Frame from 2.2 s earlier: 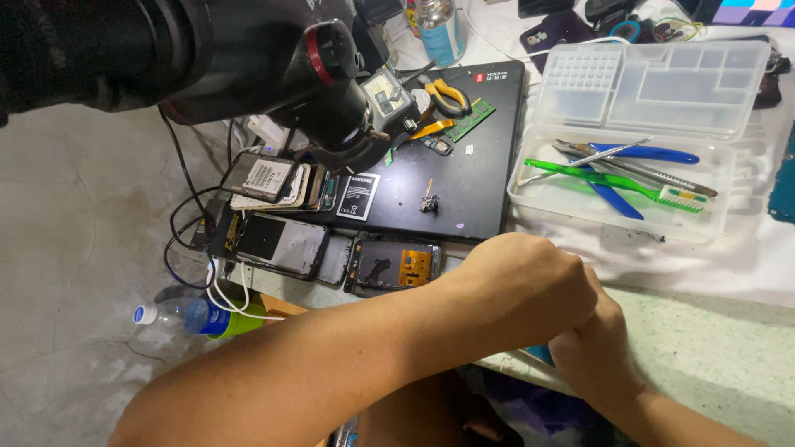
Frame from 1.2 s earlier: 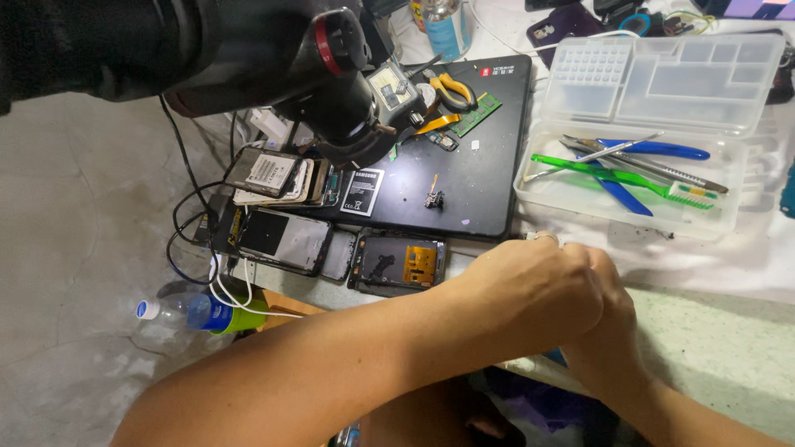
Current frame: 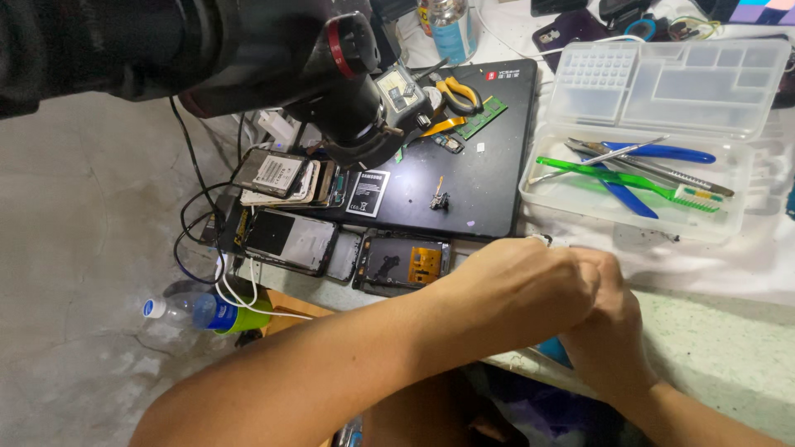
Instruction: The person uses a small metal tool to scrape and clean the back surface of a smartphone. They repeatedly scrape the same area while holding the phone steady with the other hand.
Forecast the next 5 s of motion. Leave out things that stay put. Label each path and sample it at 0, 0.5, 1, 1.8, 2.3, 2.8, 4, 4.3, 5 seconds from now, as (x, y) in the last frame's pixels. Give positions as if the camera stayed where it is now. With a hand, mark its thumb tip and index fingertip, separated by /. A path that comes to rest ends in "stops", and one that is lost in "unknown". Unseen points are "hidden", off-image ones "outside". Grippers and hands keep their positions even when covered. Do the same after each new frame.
smartphone frame with teal surface: (554, 346) (552, 349) (551, 340) (551, 342) (562, 323) (558, 330) (523, 327) (523, 327) (532, 327)
small metal craft knife: hidden hidden hidden hidden hidden hidden (448, 361) (430, 359) (446, 349)
left hand: (564, 295)/(558, 287) (573, 287)/(569, 278) (562, 294)/(573, 266) (554, 295)/(570, 266) (548, 274)/(568, 241) (559, 289)/(571, 259) (441, 363)/(425, 360) (441, 368)/(417, 352) (444, 352)/(427, 359)
right hand: (545, 293)/(561, 277) (552, 295)/(562, 283) (540, 296)/(545, 286) (532, 289)/(542, 280) (563, 267)/(562, 243) (550, 300)/(559, 275) (431, 199)/(435, 194) (514, 229)/(544, 226) (616, 350)/(579, 316)

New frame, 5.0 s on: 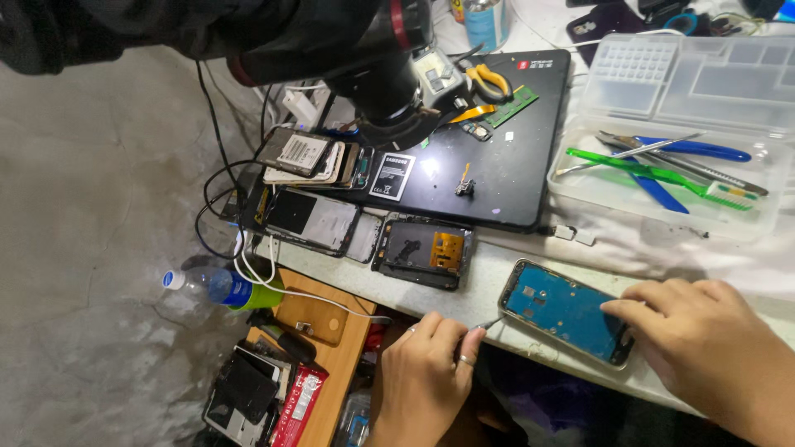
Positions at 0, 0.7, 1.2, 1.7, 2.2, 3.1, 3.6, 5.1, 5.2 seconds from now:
smartphone frame with teal surface: (568, 313) (528, 308) (559, 314) (575, 312) (574, 313) (582, 313) (574, 314) stops
small metal craft knife: (482, 329) (468, 308) (495, 317) (519, 314) (540, 289) (557, 301) (553, 311) stops
left hand: (479, 332)/(462, 338) (474, 313)/(450, 324) (501, 328)/(473, 333) (514, 326)/(499, 326) (520, 309)/(525, 307) (538, 321)/(547, 309) (542, 337)/(540, 334) (547, 342)/(545, 328) (546, 344)/(548, 326)
right hand: (647, 343)/(612, 307) (552, 378)/(525, 326) (553, 331)/(584, 324) (592, 358)/(608, 280) (591, 359)/(598, 281) (592, 357)/(598, 286) stops

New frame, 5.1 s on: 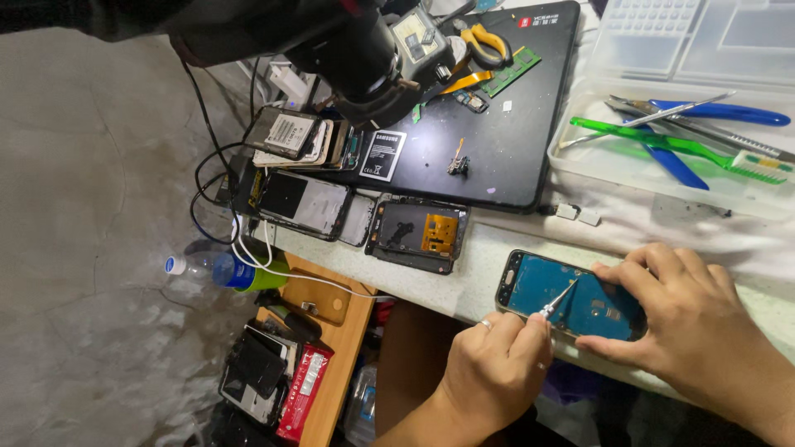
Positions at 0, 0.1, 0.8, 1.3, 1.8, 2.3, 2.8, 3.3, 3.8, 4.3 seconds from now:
small metal craft knife: (549, 308) (550, 305) (548, 300) (550, 298) (550, 303) (552, 304) (554, 307) (552, 304) (570, 366) (514, 296)
left hand: (542, 334)/(539, 318) (541, 335)/(543, 316) (542, 322)/(539, 319) (544, 323)/(541, 323) (544, 317)/(539, 326) (546, 319)/(541, 325) (547, 326)/(544, 323) (547, 322)/(542, 326) (558, 376)/(549, 379) (483, 311)/(504, 293)
right hand: (589, 344)/(604, 271) (590, 342)/(604, 270) (591, 344)/(604, 271) (590, 341)/(604, 269) (590, 345)/(605, 270) (591, 345)/(605, 270) (591, 346)/(606, 271) (590, 344)/(604, 272) (639, 355)/(609, 326) (609, 343)/(636, 264)

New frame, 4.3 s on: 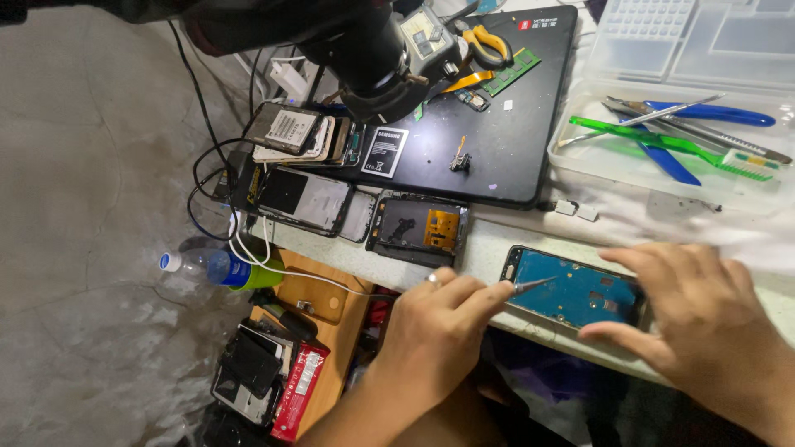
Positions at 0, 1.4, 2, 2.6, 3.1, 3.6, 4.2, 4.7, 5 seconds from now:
smartphone frame with teal surface: (573, 292) (582, 297) (601, 311) (603, 305) (602, 306) (606, 311) (603, 316) (629, 324) (620, 320)
left hand: (487, 304)/(507, 287) (550, 294)/(550, 290) (584, 301)/(576, 298) (576, 285)/(565, 277) (577, 285)/(566, 281) (581, 292)/(565, 294) (594, 287)/(570, 291) (584, 296)/(568, 290) (603, 295)/(587, 292)
right hand: (604, 339)/(630, 264) (585, 340)/(596, 262) (579, 338)/(615, 279) (581, 340)/(606, 267) (580, 342)/(608, 274) (582, 342)/(612, 279) (580, 337)/(615, 275) (578, 339)/(624, 278) (579, 336)/(616, 273)

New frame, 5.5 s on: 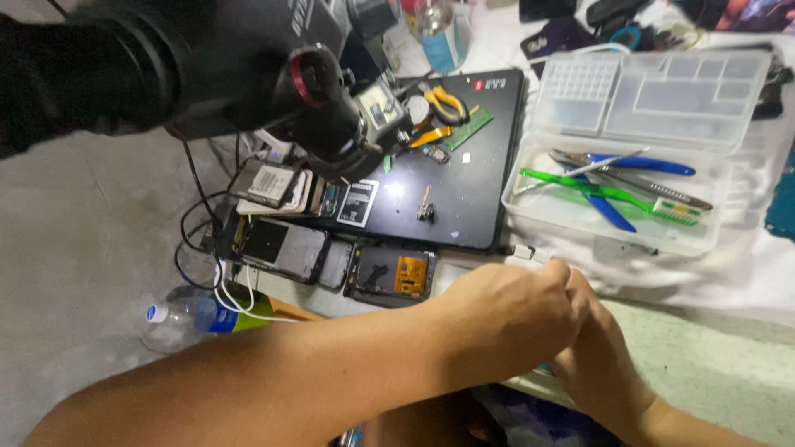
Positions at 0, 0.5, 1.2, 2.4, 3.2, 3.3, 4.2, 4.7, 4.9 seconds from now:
smartphone frame with teal surface: (544, 368) (547, 348) hidden (546, 365) (538, 357) (541, 356) (551, 352) (540, 350) (527, 343)
left hand: (551, 323)/(557, 306) (525, 323)/(508, 318) (569, 308)/(572, 287) (545, 329)/(538, 316) (561, 324)/(567, 333) (556, 307)/(555, 299) (572, 309)/(582, 287) (565, 300)/(576, 273) (554, 304)/(561, 270)
right hand: (533, 325)/(539, 291) (529, 299)/(530, 297) (541, 315)/(556, 275) (548, 310)/(573, 274) (545, 323)/(556, 296) (546, 325)/(568, 282) (558, 306)/(558, 304) (559, 294)/(567, 260) (567, 300)/(566, 273)

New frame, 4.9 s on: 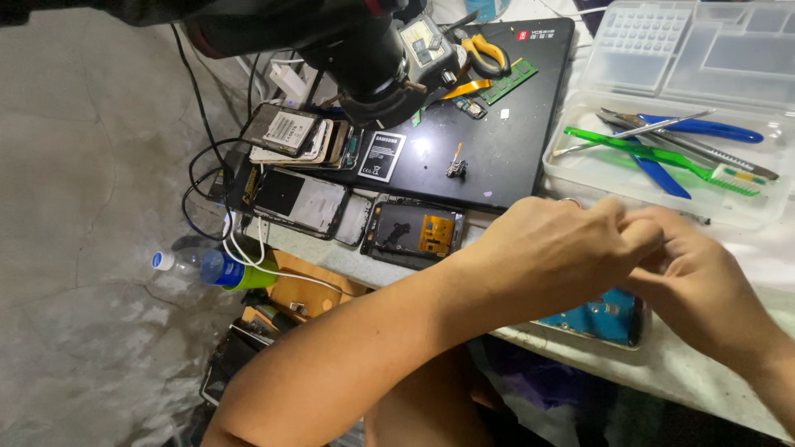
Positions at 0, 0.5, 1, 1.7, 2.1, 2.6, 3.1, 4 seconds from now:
small metal craft knife: hidden hidden hidden hidden (504, 271) (441, 284) (465, 276) (504, 263)
left hand: (612, 269)/(625, 233) (618, 254)/(616, 238) (609, 251)/(598, 235) (573, 247)/(557, 232) (518, 255)/(494, 250) (449, 299)/(433, 268) (683, 422)/(694, 395) (484, 240)/(479, 253)
right hand: (611, 268)/(610, 241) (596, 286)/(605, 272) (588, 284)/(596, 263) (584, 289)/(586, 263) (567, 274)/(569, 261) (468, 160)/(467, 151) (504, 309)/(478, 260) (619, 326)/(611, 266)

